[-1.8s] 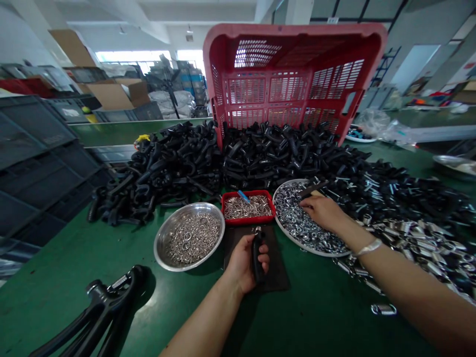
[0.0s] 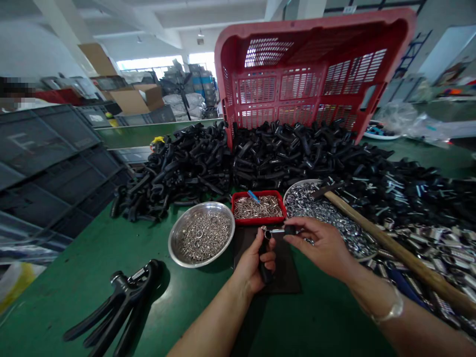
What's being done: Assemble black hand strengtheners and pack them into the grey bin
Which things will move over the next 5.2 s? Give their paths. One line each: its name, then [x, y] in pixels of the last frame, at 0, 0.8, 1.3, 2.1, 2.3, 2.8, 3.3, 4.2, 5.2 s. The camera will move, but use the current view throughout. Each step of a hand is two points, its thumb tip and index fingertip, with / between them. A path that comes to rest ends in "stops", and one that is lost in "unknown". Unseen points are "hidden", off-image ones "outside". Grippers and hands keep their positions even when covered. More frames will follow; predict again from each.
black hand strengthener handle with spring: [264, 258] [263, 244] [265, 242] [262, 243] [271, 247] [271, 252] [274, 250] stops
adjusting screw with black knob: [285, 230] [276, 239] [279, 239] [276, 242] [282, 254] [271, 257] [275, 258] stops
left hand: [261, 229]/[273, 242] [264, 237]/[267, 241] [274, 237]/[273, 233] [275, 239]/[270, 240] [287, 260]/[275, 243] [277, 273]/[265, 234] [256, 211]/[253, 210] [272, 239]/[271, 239] [278, 239]/[271, 238]
right hand: [289, 234]/[286, 222] [277, 250]/[275, 239] [282, 229]/[288, 260] [279, 232]/[280, 259] [280, 239]/[281, 251] [279, 249]/[276, 239] [292, 248]/[288, 243] [363, 227]/[365, 221] [363, 228]/[365, 223]

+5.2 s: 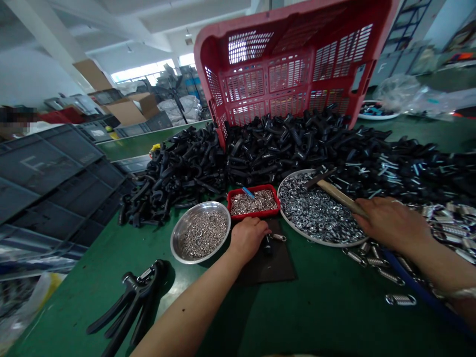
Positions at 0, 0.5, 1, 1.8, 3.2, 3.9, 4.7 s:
black hand strengthener handle with spring: [268, 243] [264, 242] [261, 244] [271, 228] [282, 240] [287, 243] [280, 249]
plain black hand strengthener handle: hidden hidden hidden hidden [266, 268] [259, 251] [255, 267]
wooden-handled hammer: [361, 211] [319, 230] [303, 248] [359, 202] stops
left hand: [270, 231]/[265, 231] [271, 257]/[260, 232] [273, 257]/[258, 233] [287, 240]/[268, 221] [262, 217]/[264, 221] [266, 223]/[266, 226] [264, 217]/[271, 228]
right hand: [353, 212]/[356, 207] [332, 245]/[316, 220] [319, 258]/[300, 237] [273, 213]/[266, 217] [280, 217]/[280, 220] [282, 225]/[287, 229] [270, 233]/[276, 237]

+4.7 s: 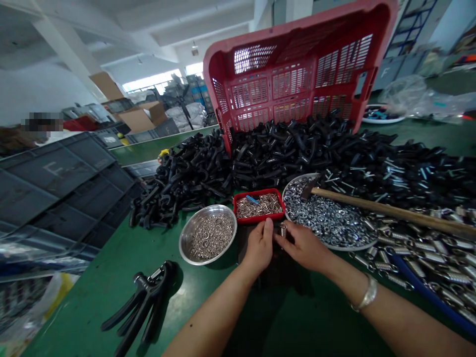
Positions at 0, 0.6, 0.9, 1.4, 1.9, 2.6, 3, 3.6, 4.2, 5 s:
black hand strengthener handle with spring: [286, 250] [283, 260] [282, 260] [273, 240] [271, 247] [267, 251] [267, 251] [269, 252] [272, 253] [271, 247]
plain black hand strengthener handle: [262, 266] [264, 275] [262, 276] [264, 226] [266, 230] [260, 234] [260, 234] [266, 232] stops
left hand: [270, 219]/[277, 230] [272, 229]/[274, 244] [272, 225]/[276, 235] [288, 256]/[260, 219] [283, 261]/[265, 222] [256, 202]/[255, 202] [258, 230]/[264, 229] [265, 234]/[260, 233] [284, 267]/[268, 235] [285, 265]/[266, 222]
right hand: [276, 234]/[282, 239] [275, 249]/[278, 254] [269, 245]/[272, 252] [268, 226]/[265, 237] [271, 199]/[270, 201] [280, 218]/[275, 216] [295, 246]/[285, 245] [277, 226]/[278, 229] [276, 229]/[280, 230] [354, 209]/[350, 204]

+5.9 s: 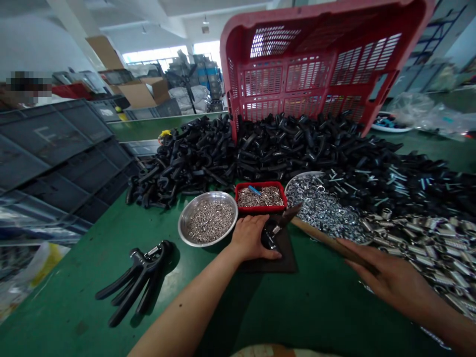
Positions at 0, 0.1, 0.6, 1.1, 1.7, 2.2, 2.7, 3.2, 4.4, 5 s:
black hand strengthener handle with spring: [269, 239] [270, 239] [269, 237] [270, 239] [266, 231] stops
plain black hand strengthener handle: [270, 223] [270, 223] [269, 223] [269, 250] [268, 249] stops
wooden-handled hammer: [335, 245] [349, 233] [361, 217] stops
small blue-handled tool: [254, 190] [254, 190] [254, 190] [254, 190] [255, 191] [275, 177] [283, 203] [292, 219] [288, 214] [292, 195]
left hand: [281, 258]/[271, 216] [282, 260]/[269, 216] [276, 250]/[266, 226] [270, 224]/[257, 226] [263, 228]/[260, 220] [262, 230]/[257, 214] stops
right hand: [354, 262]/[338, 239] [360, 251]/[351, 225] [311, 227]/[298, 216] [279, 229]/[277, 228] [258, 195]/[259, 194] [276, 180]/[275, 175] [281, 208]/[278, 210] [278, 224]/[280, 223] [275, 219]/[278, 217] [274, 201]/[276, 199]

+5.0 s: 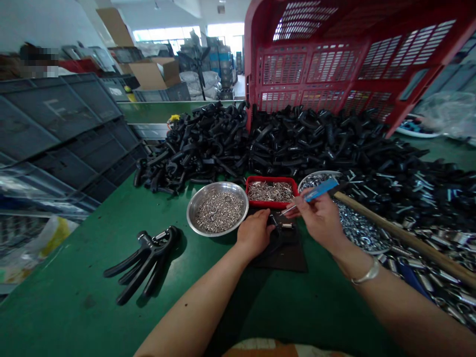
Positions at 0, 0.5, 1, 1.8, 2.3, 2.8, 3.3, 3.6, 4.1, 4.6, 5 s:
small blue-handled tool: [318, 192] [277, 176] stops
left hand: [273, 226]/[271, 211] [235, 217]/[232, 213] [228, 212]/[228, 212] [233, 213]/[233, 215] [233, 209]/[233, 210] [263, 235]/[264, 233] [273, 235]/[274, 233] [295, 234]/[291, 235] [294, 229]/[289, 233] [289, 229]/[286, 232] [272, 225]/[271, 224]
right hand: [294, 198]/[295, 195] [267, 189]/[274, 191] unknown

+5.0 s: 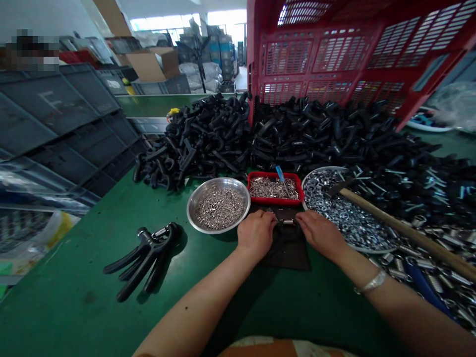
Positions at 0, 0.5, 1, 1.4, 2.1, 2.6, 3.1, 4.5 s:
black hand strengthener handle with spring: [280, 224] [278, 224] [277, 224] [270, 215] [270, 215] [275, 224] stops
left hand: [274, 222]/[272, 221] [273, 222]/[272, 220] [272, 222]/[271, 221] [288, 228]/[286, 230] [293, 226]/[284, 230] [271, 222]/[271, 221] [272, 224]/[271, 223] [268, 226]/[264, 224]
right hand: [299, 221]/[295, 220] [299, 221]/[296, 220] [301, 223]/[299, 223] [293, 220]/[291, 221] [294, 232]/[288, 228] [303, 222]/[297, 219] [299, 223]/[294, 220] [284, 227]/[281, 227]

